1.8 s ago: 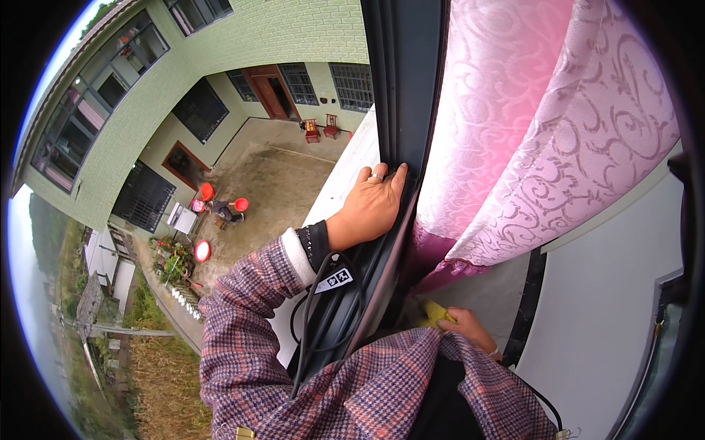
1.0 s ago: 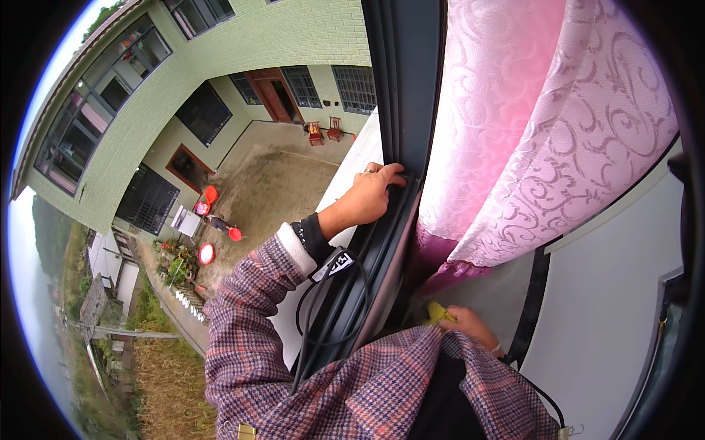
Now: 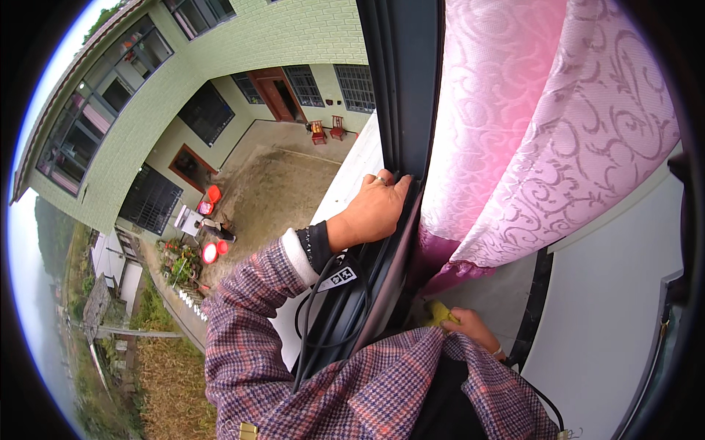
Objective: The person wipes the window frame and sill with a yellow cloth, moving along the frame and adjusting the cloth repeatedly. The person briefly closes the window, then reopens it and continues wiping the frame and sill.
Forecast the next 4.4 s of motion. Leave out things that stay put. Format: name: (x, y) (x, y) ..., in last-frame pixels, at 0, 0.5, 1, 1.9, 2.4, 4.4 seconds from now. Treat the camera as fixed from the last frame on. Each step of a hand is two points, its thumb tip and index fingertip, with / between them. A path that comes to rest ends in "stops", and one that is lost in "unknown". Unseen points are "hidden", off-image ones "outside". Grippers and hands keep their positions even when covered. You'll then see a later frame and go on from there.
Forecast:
yellow cloth: (439, 313) (439, 313) (441, 312) (439, 314) (441, 315) (433, 327)
left hand: (381, 206)/(404, 176) (380, 206)/(406, 174) (369, 198)/(387, 171) (389, 231)/(406, 210) (375, 241)/(385, 232) (381, 421)/(385, 415)
right hand: (441, 323)/(449, 324) (442, 323)/(452, 323) (443, 322)/(451, 321) (448, 325)/(455, 324) (444, 326)/(451, 323) (464, 327)/(463, 318)

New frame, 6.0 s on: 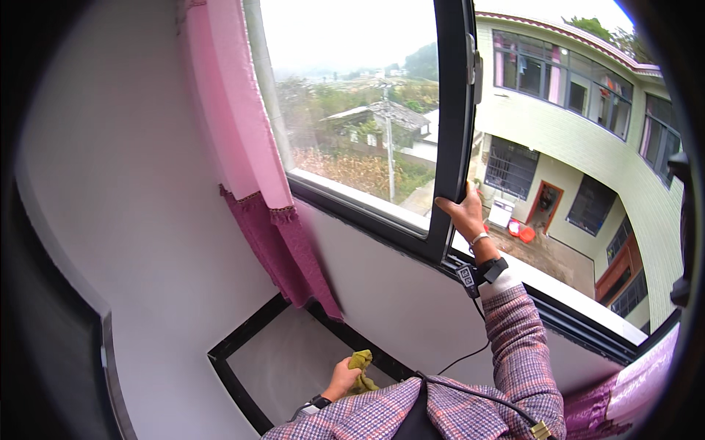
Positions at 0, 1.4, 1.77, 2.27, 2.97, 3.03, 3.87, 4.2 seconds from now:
yellow cloth: (361, 370) (381, 358) (351, 366) (318, 363) (308, 369) (306, 370) (305, 293) (296, 265)
black-framed sliding window sash: (363, 115) (550, 205) (550, 205) (558, 171) (584, 200) (586, 198) (539, 203) (529, 208)
left hand: (359, 370)/(361, 361) (381, 356)/(384, 348) (353, 365)/(353, 358) (331, 365)/(332, 356) (305, 366)/(306, 361) (302, 366)/(302, 361) (294, 297)/(295, 294) (301, 263)/(305, 258)
right hand: (438, 200)/(453, 185) (572, 317)/(578, 306) (426, 263)/(421, 254) (384, 198)/(388, 191) (427, 226)/(434, 225) (431, 226)/(438, 226) (438, 228)/(446, 223) (332, 274)/(335, 252)

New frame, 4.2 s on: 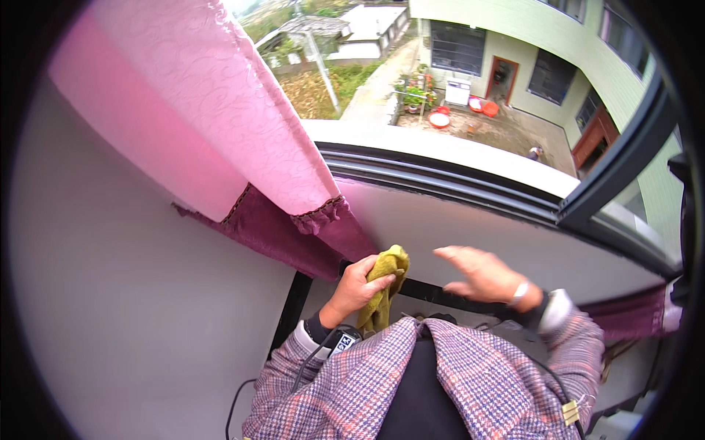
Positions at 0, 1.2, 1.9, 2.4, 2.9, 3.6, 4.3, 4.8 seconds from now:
yellow cloth: (382, 284) (489, 389) (503, 428) (585, 370) (547, 347) (558, 379) (563, 365) (458, 438)
wooden-handled paintbrush: hidden (604, 370) (604, 370) (604, 370) (604, 370) (605, 372) (581, 382) (540, 359)
left hand: (391, 279)/(387, 265) (441, 312)/(438, 319) (545, 364)/(549, 361) (575, 380)/(575, 376) (544, 360)/(538, 360) (564, 388)/(559, 387) (545, 415)/(540, 413) (454, 419)/(446, 417)
right hand: (454, 281)/(445, 248) (485, 399)/(483, 398) (514, 432)/(512, 433) (577, 393)/(578, 388) (574, 382)/(570, 384) (589, 375)/(586, 378) (568, 386)/(566, 391) (540, 358)/(542, 362)

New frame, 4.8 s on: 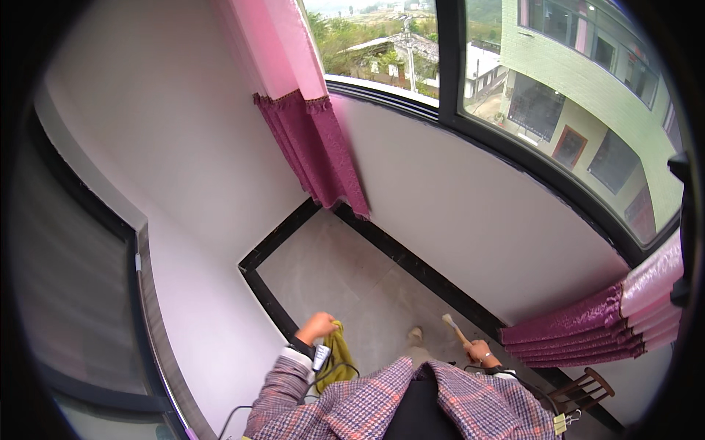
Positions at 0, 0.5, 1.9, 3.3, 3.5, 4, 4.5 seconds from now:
yellow cloth: (335, 359) (312, 227) (317, 136) (311, 143) stops
wooden-handled paintbrush: (457, 332) (400, 205) (357, 91) (466, 75) (488, 104) (490, 123) (493, 128)
pink curtain with purple hem: (289, 88) (289, 88) (269, 45) (281, 58) stops
left hand: (339, 328)/(335, 326) (292, 248)/(288, 249) (298, 131)/(299, 129) (299, 128)/(300, 127) (305, 128)/(307, 128) stops
right hand: (464, 344)/(466, 353) (423, 231)/(415, 232) (393, 80)/(386, 79) (459, 72)/(463, 69) (486, 92)/(492, 96) (486, 121)/(494, 126) (490, 122)/(501, 131)

